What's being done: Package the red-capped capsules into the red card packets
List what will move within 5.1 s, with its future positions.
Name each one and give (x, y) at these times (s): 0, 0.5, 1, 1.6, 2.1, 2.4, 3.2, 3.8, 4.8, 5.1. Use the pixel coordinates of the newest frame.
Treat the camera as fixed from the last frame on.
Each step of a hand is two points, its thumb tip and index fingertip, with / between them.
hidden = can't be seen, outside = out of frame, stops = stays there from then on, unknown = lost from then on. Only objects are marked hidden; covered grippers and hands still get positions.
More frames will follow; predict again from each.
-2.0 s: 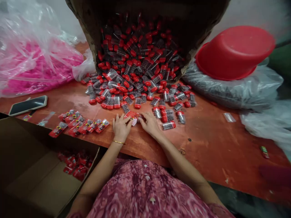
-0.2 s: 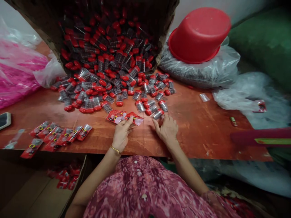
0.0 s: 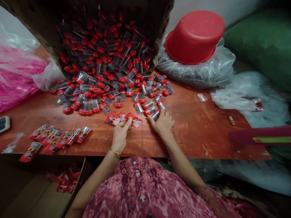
red card packet: (133, 120) (130, 118) (132, 120) (133, 118) (129, 117) (127, 120) (70, 124) stops
red-capped clear capsule: (155, 114) (163, 117) (145, 131) (144, 126) (138, 123) hidden hidden hidden hidden hidden
red card packet: hidden hidden hidden hidden hidden hidden (116, 118) (119, 117) (125, 122) (127, 124)
red-capped clear capsule: (149, 111) (149, 111) (149, 111) (149, 111) (149, 111) (149, 111) (145, 121) (146, 120) (146, 121) (140, 132)
left hand: (134, 118)/(131, 123) (130, 116)/(129, 119) (135, 121)/(133, 126) (140, 124)/(138, 123) (135, 120)/(133, 120) (133, 122)/(133, 125) (117, 120)/(115, 119) (122, 120)/(121, 115) (127, 118)/(127, 122) (129, 119)/(128, 122)
right hand: (150, 115)/(162, 110) (162, 122)/(162, 116) (145, 133)/(143, 133) (142, 127)/(140, 127) (137, 125)/(138, 124) (133, 124)/(136, 126) (144, 124)/(146, 116) (124, 118)/(123, 120) (147, 123)/(147, 120) (144, 131)/(141, 131)

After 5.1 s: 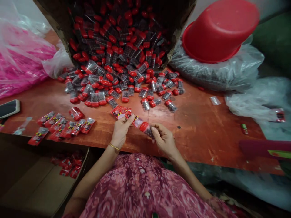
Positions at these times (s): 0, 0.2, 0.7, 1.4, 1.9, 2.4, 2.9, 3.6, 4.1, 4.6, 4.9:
red card packet: (135, 119) (134, 120) (134, 118) (134, 115) (114, 118) (69, 127) stops
red-capped clear capsule: (147, 130) (146, 131) (142, 127) hidden hidden hidden hidden hidden hidden hidden hidden
red card packet: hidden hidden hidden hidden hidden (119, 113) (120, 112) (129, 116) (130, 114) (135, 121) (132, 118)
red-capped clear capsule: (145, 105) (145, 105) (145, 105) (145, 105) (145, 105) (147, 113) (147, 113) (149, 114) (149, 117) (147, 126) (143, 124)
left hand: (137, 115)/(135, 118) (136, 117)/(135, 120) (139, 120)/(136, 118) (142, 118)/(140, 119) (121, 116)/(124, 118) (121, 114)/(117, 110) (119, 113)/(120, 111) (132, 117)/(131, 117) (128, 111)/(128, 113) (133, 115)/(132, 117) (138, 117)/(134, 117)
right hand: (151, 128)/(147, 128) (149, 129)/(146, 129) (146, 125)/(142, 125) (145, 122)/(144, 120) (135, 118)/(138, 119) (149, 120)/(145, 113) (138, 119)/(136, 117) (134, 117)/(133, 123) (149, 118)/(150, 117) (143, 129)/(144, 129) (140, 125)/(141, 126)

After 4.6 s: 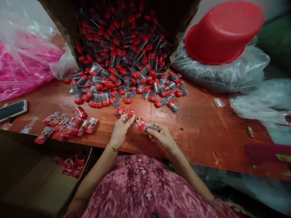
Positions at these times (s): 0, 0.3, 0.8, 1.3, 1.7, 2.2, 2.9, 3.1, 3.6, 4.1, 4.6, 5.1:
red card packet: (137, 122) (134, 118) (131, 113) (133, 114) (131, 114) (130, 118) (85, 124) (84, 128) stops
red-capped clear capsule: (149, 127) (145, 125) (141, 120) (139, 123) (141, 122) hidden hidden hidden hidden hidden hidden hidden
red card packet: hidden hidden hidden hidden hidden hidden hidden hidden (122, 112) (130, 111) (134, 116) (133, 115)
red-capped clear capsule: (173, 107) (173, 107) (173, 107) (173, 107) (173, 107) (173, 107) (172, 105) (164, 111) (155, 115) (158, 115) stops
left hand: (136, 116)/(135, 117) (140, 118)/(136, 118) (140, 115)/(140, 117) (139, 115)/(140, 116) (137, 117)/(140, 116) (141, 119)/(141, 118) (80, 118)/(91, 115) (94, 114)/(105, 112) (124, 112)/(124, 112) (132, 115)/(131, 110) (138, 117)/(136, 118) (134, 112)/(132, 116)
right hand: (145, 130)/(146, 129) (142, 126)/(143, 127) (139, 120)/(139, 123) (138, 122)/(138, 125) (138, 123)/(137, 124) unknown

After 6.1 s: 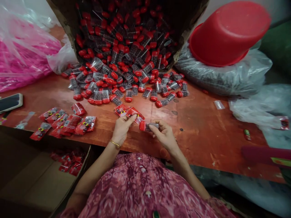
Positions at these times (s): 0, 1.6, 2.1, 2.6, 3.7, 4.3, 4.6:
red card packet: (136, 116) (129, 112) (139, 114) (132, 114) (137, 115) (130, 117) (129, 116)
red-capped clear capsule: (149, 127) (151, 126) (154, 123) (150, 123) (148, 126) (144, 125) (140, 124)
left hand: (138, 115)/(135, 118) (138, 117)/(138, 119) (145, 123)/(144, 120) (132, 112)/(132, 115) (143, 122)/(141, 120) (140, 118)/(138, 120) (140, 118)/(139, 119)
right hand: (149, 125)/(150, 126) (153, 123)/(152, 126) (144, 117)/(142, 122) (148, 125)/(150, 122) (145, 127)/(147, 126) (143, 128)/(142, 126) (141, 128)/(140, 123)

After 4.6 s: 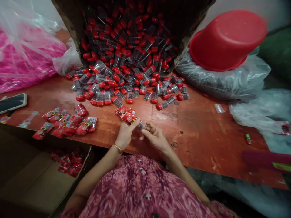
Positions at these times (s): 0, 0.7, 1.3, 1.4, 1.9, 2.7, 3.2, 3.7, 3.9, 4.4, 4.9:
red card packet: (130, 117) (81, 122) (76, 121) stops
red card packet: hidden hidden (124, 111) (124, 111) (134, 112) (132, 116) (137, 119) (137, 119) (137, 118) (135, 116) (135, 114)
red-capped clear capsule: (162, 105) (159, 110) (152, 119) (152, 119) (157, 119) (154, 118) (152, 127) (149, 125) (147, 125) (144, 124) (146, 125)
left hand: (141, 119)/(140, 120) (80, 118)/(95, 112) (124, 113)/(125, 112) (124, 113)/(125, 111) (133, 114)/(132, 113) (134, 113)/(133, 116) (139, 115)/(137, 118) (140, 116)/(138, 121) (143, 119)/(140, 119) (142, 119)/(139, 118) (148, 121)/(145, 119)
right hand: (141, 129)/(141, 125) (156, 112)/(159, 105) (151, 121)/(154, 114) (151, 119)/(151, 115) (139, 112)/(138, 117) (155, 117)/(157, 115) (157, 128)/(157, 126) (154, 125)/(154, 125) (152, 125)/(152, 125) (144, 126)/(143, 128) (143, 127)/(142, 126)

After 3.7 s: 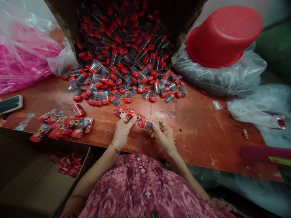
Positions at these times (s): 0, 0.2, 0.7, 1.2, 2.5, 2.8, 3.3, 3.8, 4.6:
red card packet: (135, 118) (135, 117) (133, 116) (133, 114) (107, 117) (87, 123) (85, 125) hidden hidden
red-capped clear capsule: (148, 124) (145, 124) (142, 123) (144, 125) hidden hidden hidden hidden hidden
red-capped clear capsule: hidden hidden hidden hidden (157, 87) (152, 91) (150, 107) stops
left hand: (138, 116)/(136, 120) (141, 118)/(139, 118) (141, 118)/(138, 118) (146, 120)/(143, 119) (111, 113)/(117, 116) (79, 119)/(92, 113) (118, 110)/(112, 102) (85, 115)/(65, 112) (124, 111)/(124, 110)
right hand: (152, 124)/(153, 124) (150, 124)/(151, 124) (142, 125)/(142, 127) (141, 126)/(141, 126) (142, 104)/(141, 107) (149, 96)/(154, 87) (151, 113)/(153, 103) (153, 111)/(153, 104) (156, 109)/(155, 104)

